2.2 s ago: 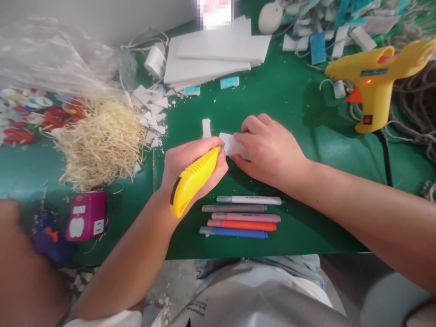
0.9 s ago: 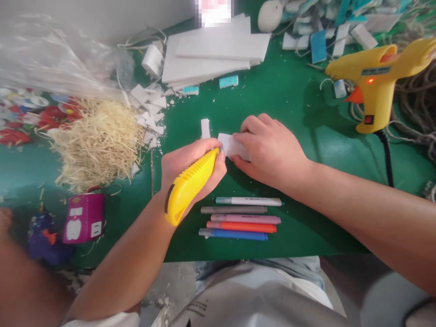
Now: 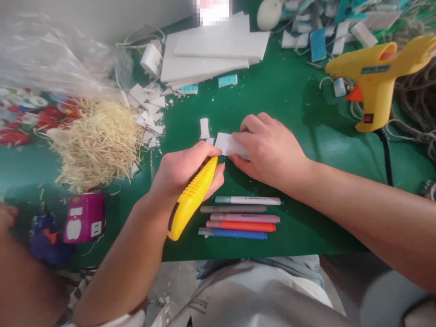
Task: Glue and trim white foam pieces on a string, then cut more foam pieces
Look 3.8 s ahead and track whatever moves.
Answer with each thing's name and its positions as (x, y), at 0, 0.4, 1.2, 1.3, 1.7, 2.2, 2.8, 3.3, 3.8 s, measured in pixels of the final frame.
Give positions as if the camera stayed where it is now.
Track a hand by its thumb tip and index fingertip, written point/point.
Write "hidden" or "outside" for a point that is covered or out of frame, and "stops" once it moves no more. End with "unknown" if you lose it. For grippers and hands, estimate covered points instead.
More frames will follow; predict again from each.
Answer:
yellow utility knife: (194, 193) (171, 189) (161, 166) (161, 168) (180, 172) (181, 169) (176, 171) (182, 173) (170, 154)
white foam rectangle: (232, 144) (232, 143) (219, 137) (221, 138) (227, 136) (228, 138) (230, 134) (247, 116) (242, 121)
small white foam offcut: hidden hidden hidden hidden hidden hidden (205, 136) (204, 130) (188, 123)
left hand: (218, 165)/(220, 158) (209, 151)/(213, 142) (188, 131)/(168, 114) (190, 134)/(171, 117) (208, 143)/(192, 124) (206, 141)/(193, 123) (209, 134)/(193, 128) (202, 135)/(188, 127) (196, 125)/(180, 121)
right hand: (235, 151)/(237, 149) (234, 151)/(235, 143) (229, 154)/(231, 160) (224, 156)/(228, 156) (223, 143)/(246, 158) (228, 143)/(248, 159) (230, 137)/(248, 157) (243, 118)/(253, 142) (232, 123)/(243, 145)

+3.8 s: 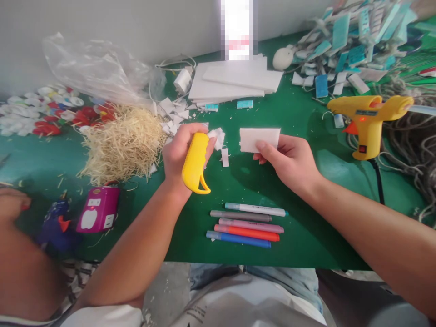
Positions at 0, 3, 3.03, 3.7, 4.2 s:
yellow utility knife: (196, 160) (195, 162) (196, 162) (232, 181) (234, 180)
white foam rectangle: (260, 140) (249, 152) stops
small white foam offcut: (213, 136) hidden hidden (216, 154) (216, 154)
left hand: (221, 139)/(208, 134) (219, 150)/(216, 133) (220, 150)/(215, 133) (248, 169)/(252, 155) (248, 169)/(253, 154)
right hand: (252, 141)/(257, 159) (252, 160)/(249, 141) (252, 160)/(250, 141) (251, 162)/(255, 148) (252, 160)/(258, 154)

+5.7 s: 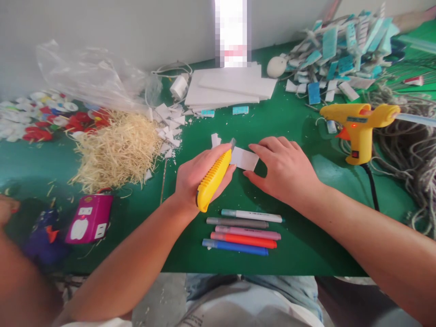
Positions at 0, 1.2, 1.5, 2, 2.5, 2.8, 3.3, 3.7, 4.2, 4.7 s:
yellow utility knife: (215, 177) (173, 165) (180, 168) (191, 180) (195, 177) (200, 176) (224, 186) (238, 193) (238, 191) (242, 193)
left hand: (231, 163)/(234, 150) (195, 150)/(181, 124) (202, 153)/(195, 130) (214, 160)/(214, 143) (217, 159)/(219, 146) (222, 162)/(223, 146) (241, 172)/(243, 160) (245, 176)/(254, 164) (241, 174)/(251, 162) (241, 174)/(255, 165)
right hand: (248, 168)/(249, 148) (250, 166)/(248, 147) (248, 167)/(246, 149) (249, 165)/(249, 152) (259, 157)/(248, 142) (272, 152)/(248, 147) (251, 165)/(253, 154) (252, 165)/(251, 154) (253, 164)/(253, 156) (258, 164)/(252, 157)

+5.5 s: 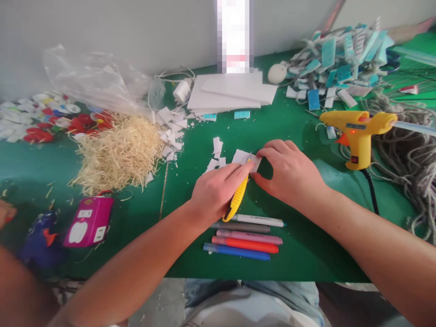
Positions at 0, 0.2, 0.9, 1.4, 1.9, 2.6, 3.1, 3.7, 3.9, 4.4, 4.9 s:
yellow utility knife: (238, 193) (242, 193) (238, 192) (238, 192) (242, 196) (245, 196) (238, 192) (215, 181) (213, 181) (232, 189) (233, 189)
left hand: (244, 179)/(253, 165) (243, 180)/(253, 165) (246, 182)/(250, 163) (247, 183)/(251, 164) (243, 181)/(252, 165) (243, 180)/(253, 166) (242, 181)/(250, 163) (227, 167)/(233, 152) (224, 168)/(225, 152) (239, 176)/(249, 164) (241, 178)/(251, 164)

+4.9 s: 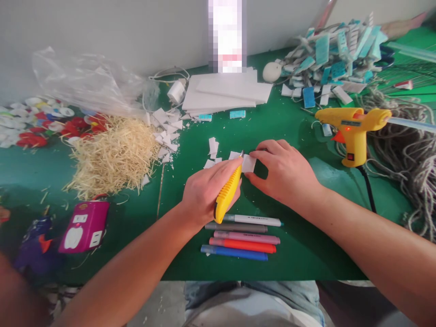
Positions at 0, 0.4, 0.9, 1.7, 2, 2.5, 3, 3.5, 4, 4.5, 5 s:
yellow utility knife: (229, 190) (231, 191) (235, 192) (233, 193) (233, 194) (232, 194) (231, 199) (230, 213) (215, 204) (195, 168) (191, 164)
white foam rectangle: (243, 162) (242, 162) (242, 161) (241, 161) (242, 161) (242, 161) (241, 161) (241, 162) (242, 162) (234, 168) (231, 172)
left hand: (236, 179)/(246, 164) (237, 182)/(246, 166) (240, 181)/(246, 164) (238, 182)/(247, 167) (238, 183)/(246, 166) (238, 182)/(246, 167) (237, 186)/(245, 171) (236, 194)/(244, 181) (229, 185)/(242, 168) (225, 161)/(211, 142) (220, 161)/(213, 144)
right hand: (249, 170)/(250, 161) (249, 170)/(250, 161) (249, 170)/(250, 161) (249, 170)/(250, 162) (249, 171)/(250, 161) (249, 170)/(250, 161) (250, 170)/(250, 162) (250, 171)/(251, 164) (251, 169)/(248, 157) (239, 176)/(236, 163) (235, 181)/(234, 172)

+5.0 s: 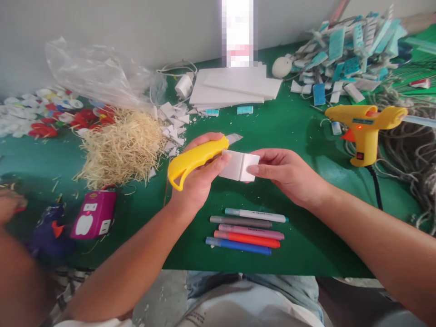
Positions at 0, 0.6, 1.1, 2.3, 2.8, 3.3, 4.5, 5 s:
yellow utility knife: (200, 157) (208, 157) (205, 157) (202, 161) (227, 176) (230, 177) (234, 174) (233, 175)
white foam rectangle: (240, 166) (239, 167) (245, 167) (253, 159) (252, 158) (251, 156) stops
left hand: (228, 154)/(221, 138) (238, 158)/(228, 140) (240, 162)/(225, 137) (214, 155)/(221, 137) (242, 172)/(248, 156) (245, 173)/(250, 158) (253, 160)/(255, 150) (250, 160)/(257, 153)
right hand: (244, 175)/(243, 166) (247, 164)/(245, 156) (245, 172)/(248, 162) (259, 158)/(254, 149) (254, 166)/(258, 158) stops

